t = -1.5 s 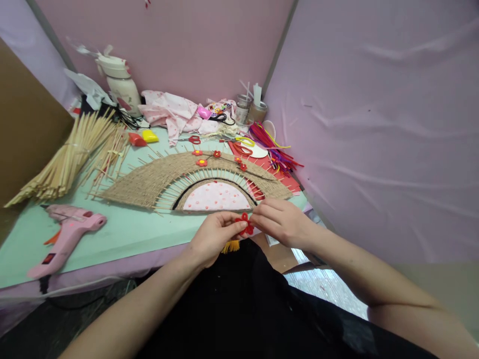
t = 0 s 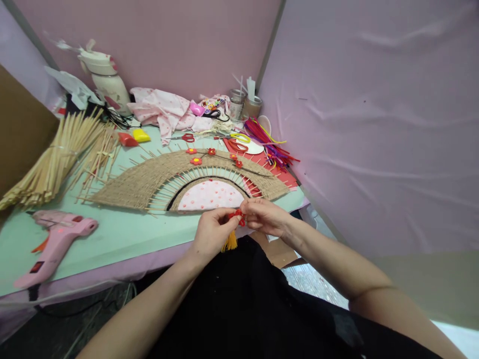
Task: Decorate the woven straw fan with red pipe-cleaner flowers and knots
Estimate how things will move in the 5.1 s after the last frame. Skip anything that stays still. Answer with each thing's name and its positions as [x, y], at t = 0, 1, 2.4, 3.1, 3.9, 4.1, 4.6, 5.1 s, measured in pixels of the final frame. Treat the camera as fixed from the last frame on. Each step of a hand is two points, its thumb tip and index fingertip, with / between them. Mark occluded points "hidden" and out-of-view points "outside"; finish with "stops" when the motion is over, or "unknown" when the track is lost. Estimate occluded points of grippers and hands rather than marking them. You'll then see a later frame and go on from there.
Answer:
red pipe-cleaner flower: [239, 216] [232, 210] [234, 209] [236, 214] [236, 218] [237, 201] [230, 209] [231, 204]
left hand: [241, 215]/[244, 215] [239, 209]/[236, 209] [237, 209]/[232, 206] [237, 215]/[235, 214] [240, 215]/[237, 215] [232, 201]/[230, 198] [233, 207]/[232, 206] [233, 205]/[231, 202]
right hand: [240, 210]/[246, 211] [238, 207]/[242, 214] [240, 212]/[240, 215] [241, 212]/[238, 211] [236, 211]/[239, 214] [240, 200]/[242, 201] [236, 205]/[233, 199] [232, 202]/[234, 202]

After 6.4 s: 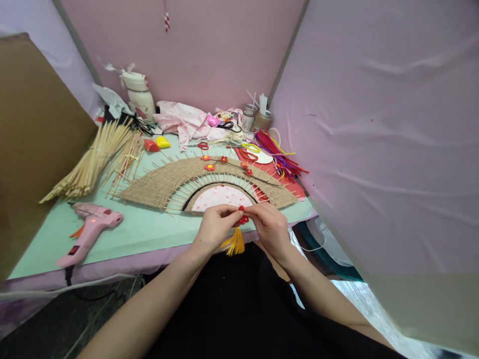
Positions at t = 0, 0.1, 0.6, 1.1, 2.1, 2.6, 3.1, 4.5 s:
red pipe-cleaner flower: [242, 214] [242, 214] [237, 207] [237, 206] [237, 202] [239, 162] [245, 163] [239, 170]
left hand: [246, 211]/[246, 213] [245, 211]/[245, 213] [241, 203]/[241, 207] [240, 204]/[237, 204] [242, 201]/[238, 199] [244, 162]/[240, 161] [245, 161]/[242, 163] [242, 168]/[241, 172]
right hand: [248, 213]/[241, 212] [248, 212]/[241, 210] [246, 208]/[244, 204] [246, 214]/[239, 207] [245, 207]/[240, 203] [251, 169]/[248, 166] [258, 124]/[255, 124] [247, 133]/[247, 134]

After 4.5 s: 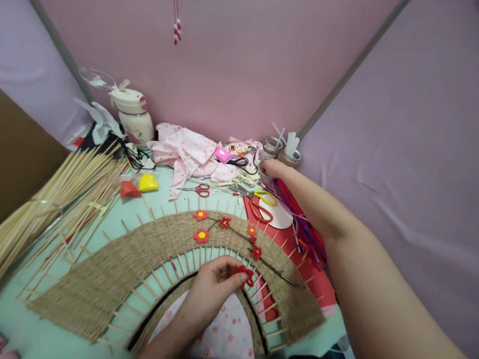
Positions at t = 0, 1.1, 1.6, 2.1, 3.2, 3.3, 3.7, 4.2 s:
red pipe-cleaner flower: [244, 274] [241, 274] [242, 274] [242, 274] [241, 275] [241, 275] [242, 273] [229, 281]
thin wire with white beads: hidden hidden hidden hidden hidden hidden [272, 156] [245, 233]
left hand: [250, 277]/[246, 276] [249, 273]/[244, 274] [250, 272]/[244, 275] [249, 272]/[244, 274] [248, 275]/[244, 273] [248, 275]/[244, 273] [247, 274]/[243, 270] [232, 287]/[230, 282]
right hand: [265, 174]/[264, 174] [262, 171]/[264, 171] [257, 174]/[259, 173] [268, 167]/[268, 168] [270, 160]/[268, 163] unknown

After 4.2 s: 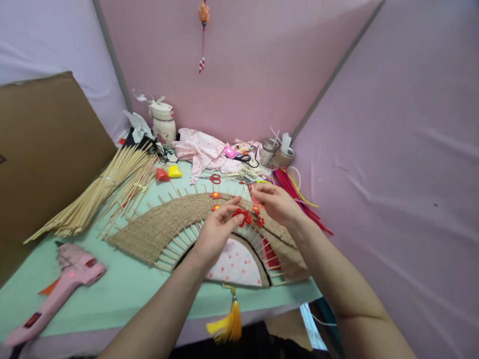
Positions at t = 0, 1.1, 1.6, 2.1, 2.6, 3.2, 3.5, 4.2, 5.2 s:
red pipe-cleaner flower: [242, 215] [229, 261] [227, 259] stops
thin wire with white beads: [251, 189] [270, 265] [247, 274] [233, 287] [234, 290] [231, 290] [234, 304] [236, 305] [257, 279]
left hand: [245, 216]/[244, 216] [232, 261]/[233, 263] [242, 280]/[242, 264] [239, 299]/[237, 294] [235, 295]/[232, 289] [234, 293]/[231, 288] [237, 311]/[234, 304] [239, 315]/[235, 307] [239, 311]/[238, 291]
right hand: [252, 191]/[252, 192] [275, 264]/[275, 262] [252, 281]/[252, 280] [236, 291]/[235, 283] [239, 293]/[229, 286] [240, 296]/[230, 287] [236, 307]/[233, 296] [238, 306]/[239, 298] [258, 280]/[258, 286]

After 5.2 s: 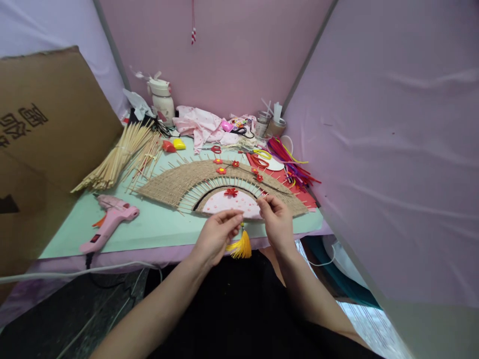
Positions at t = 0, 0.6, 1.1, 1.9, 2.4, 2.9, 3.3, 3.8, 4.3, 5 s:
thin wire with white beads: [258, 200] [245, 211] [236, 214] [246, 216] [243, 216] [247, 223] [247, 216] [240, 218] [235, 219] [235, 220]
left hand: [247, 215]/[244, 211] [244, 210]/[245, 212] [237, 209]/[237, 213] [249, 215]/[246, 221] [239, 217]/[243, 220] unknown
right hand: [259, 199]/[259, 206] [250, 209]/[250, 214] [242, 209]/[241, 214] [254, 225]/[248, 226] [250, 213]/[248, 224] [257, 240]/[245, 244] [255, 218]/[252, 219] [244, 220]/[245, 227] [241, 217]/[237, 228] [238, 229]/[235, 232]

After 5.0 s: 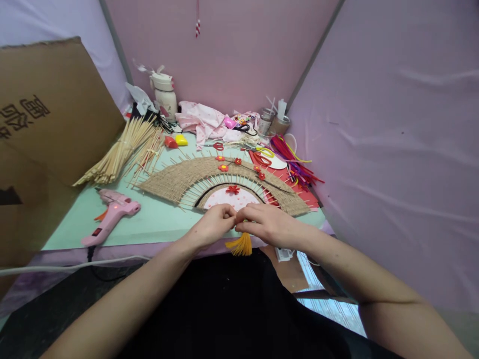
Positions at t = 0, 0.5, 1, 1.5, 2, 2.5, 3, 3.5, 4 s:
thin wire with white beads: [236, 217] [234, 216] [235, 209] [238, 212] [243, 216] [249, 225] [248, 219] [247, 222] [247, 210]
left hand: [240, 220]/[239, 224] [240, 215]/[236, 220] [235, 209]/[235, 212] [240, 212]/[241, 214] [244, 220]/[246, 223] [245, 225]/[245, 231] [244, 218]/[241, 217] [247, 222]/[251, 224] [244, 209]/[246, 212]
right hand: [239, 227]/[236, 229] [239, 225]/[235, 230] [236, 206]/[238, 207] [240, 210]/[241, 209] [242, 220]/[240, 207] [247, 230]/[242, 223] [249, 220]/[252, 226] [247, 223]/[251, 230] [253, 219]/[252, 209]

